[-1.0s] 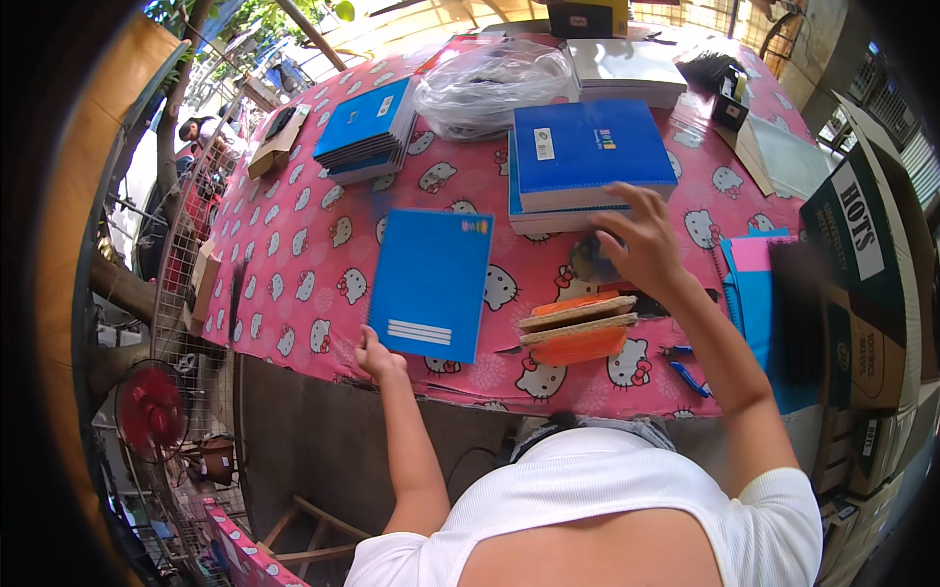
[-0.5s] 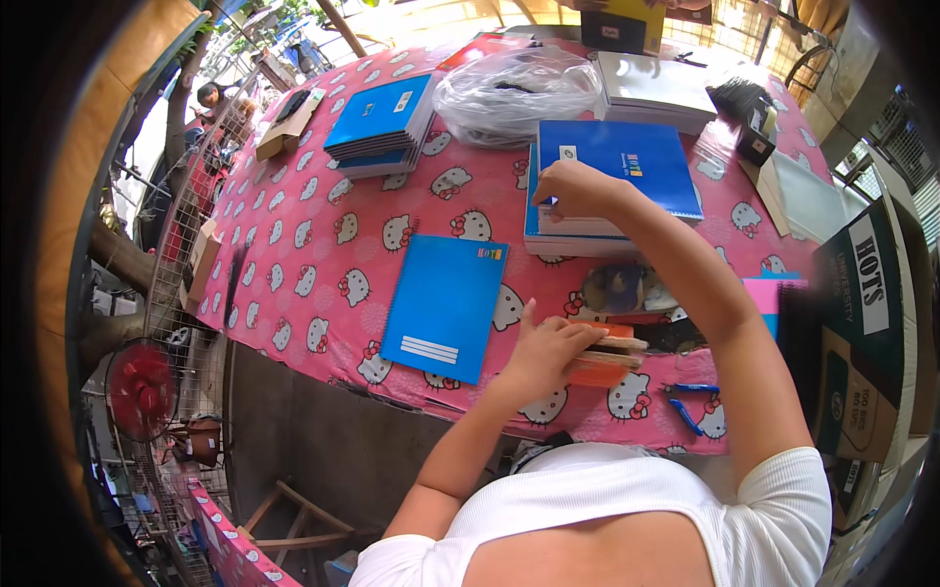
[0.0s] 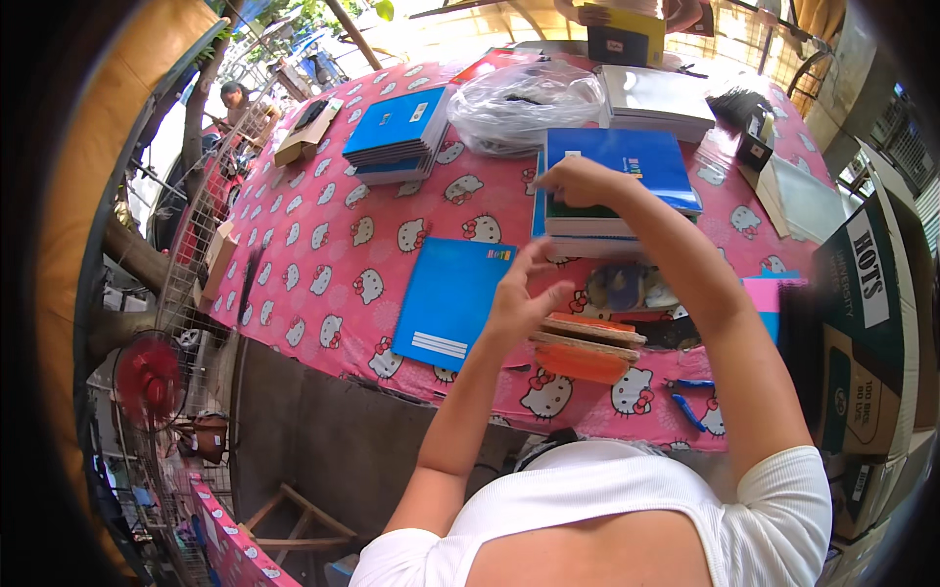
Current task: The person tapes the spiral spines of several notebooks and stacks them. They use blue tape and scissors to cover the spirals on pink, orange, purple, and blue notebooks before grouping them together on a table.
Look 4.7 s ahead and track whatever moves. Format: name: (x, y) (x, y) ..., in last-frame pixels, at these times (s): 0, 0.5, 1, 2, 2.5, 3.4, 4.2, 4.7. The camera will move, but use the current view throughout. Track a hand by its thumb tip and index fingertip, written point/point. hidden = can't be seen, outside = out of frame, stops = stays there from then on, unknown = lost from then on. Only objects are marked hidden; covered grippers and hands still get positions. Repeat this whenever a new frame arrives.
dark blue notebook: (623, 170) (611, 293) (595, 312) (587, 325) (576, 324) (569, 337) (581, 331) (592, 339)
small blue-grey shoe: (629, 288) (629, 288) (629, 288) (629, 288) (629, 288) (629, 288) (700, 333) (644, 301)
black spiral coil: hidden hidden hidden (697, 345) (690, 349) (666, 367) (707, 381) (700, 380)
left hand: (574, 287)/(548, 238) (537, 293)/(530, 279) (600, 318)/(571, 255) (664, 345)/(668, 331) (654, 348)/(651, 330) (642, 371)/(642, 353) (637, 362)/(631, 337) (584, 337)/(566, 313)
right hand: (564, 196)/(544, 184) (686, 316)/(701, 290) (639, 362)/(644, 344) (691, 356)/(691, 334) (690, 362)/(702, 340) (686, 374)/(676, 365) (697, 343)/(688, 302) (666, 327)/(652, 286)

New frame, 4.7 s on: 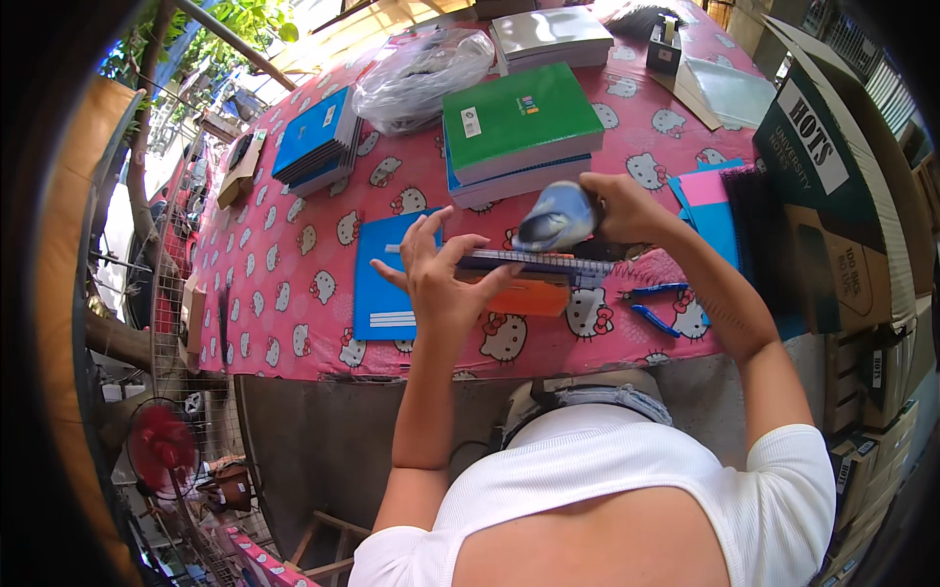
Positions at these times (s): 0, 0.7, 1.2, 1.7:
small blue-grey shoe: (558, 217) (510, 173) (447, 215) (554, 208)
black spiral coil: (646, 282) (586, 245) (528, 261) (518, 232)
left hand: (506, 268)/(479, 250) (456, 254)/(420, 235) (412, 256)/(397, 235) (411, 227)/(411, 218)
right hand: (591, 237)/(564, 201) (531, 217)/(504, 188) (494, 232)/(468, 203) (649, 329)/(662, 297)

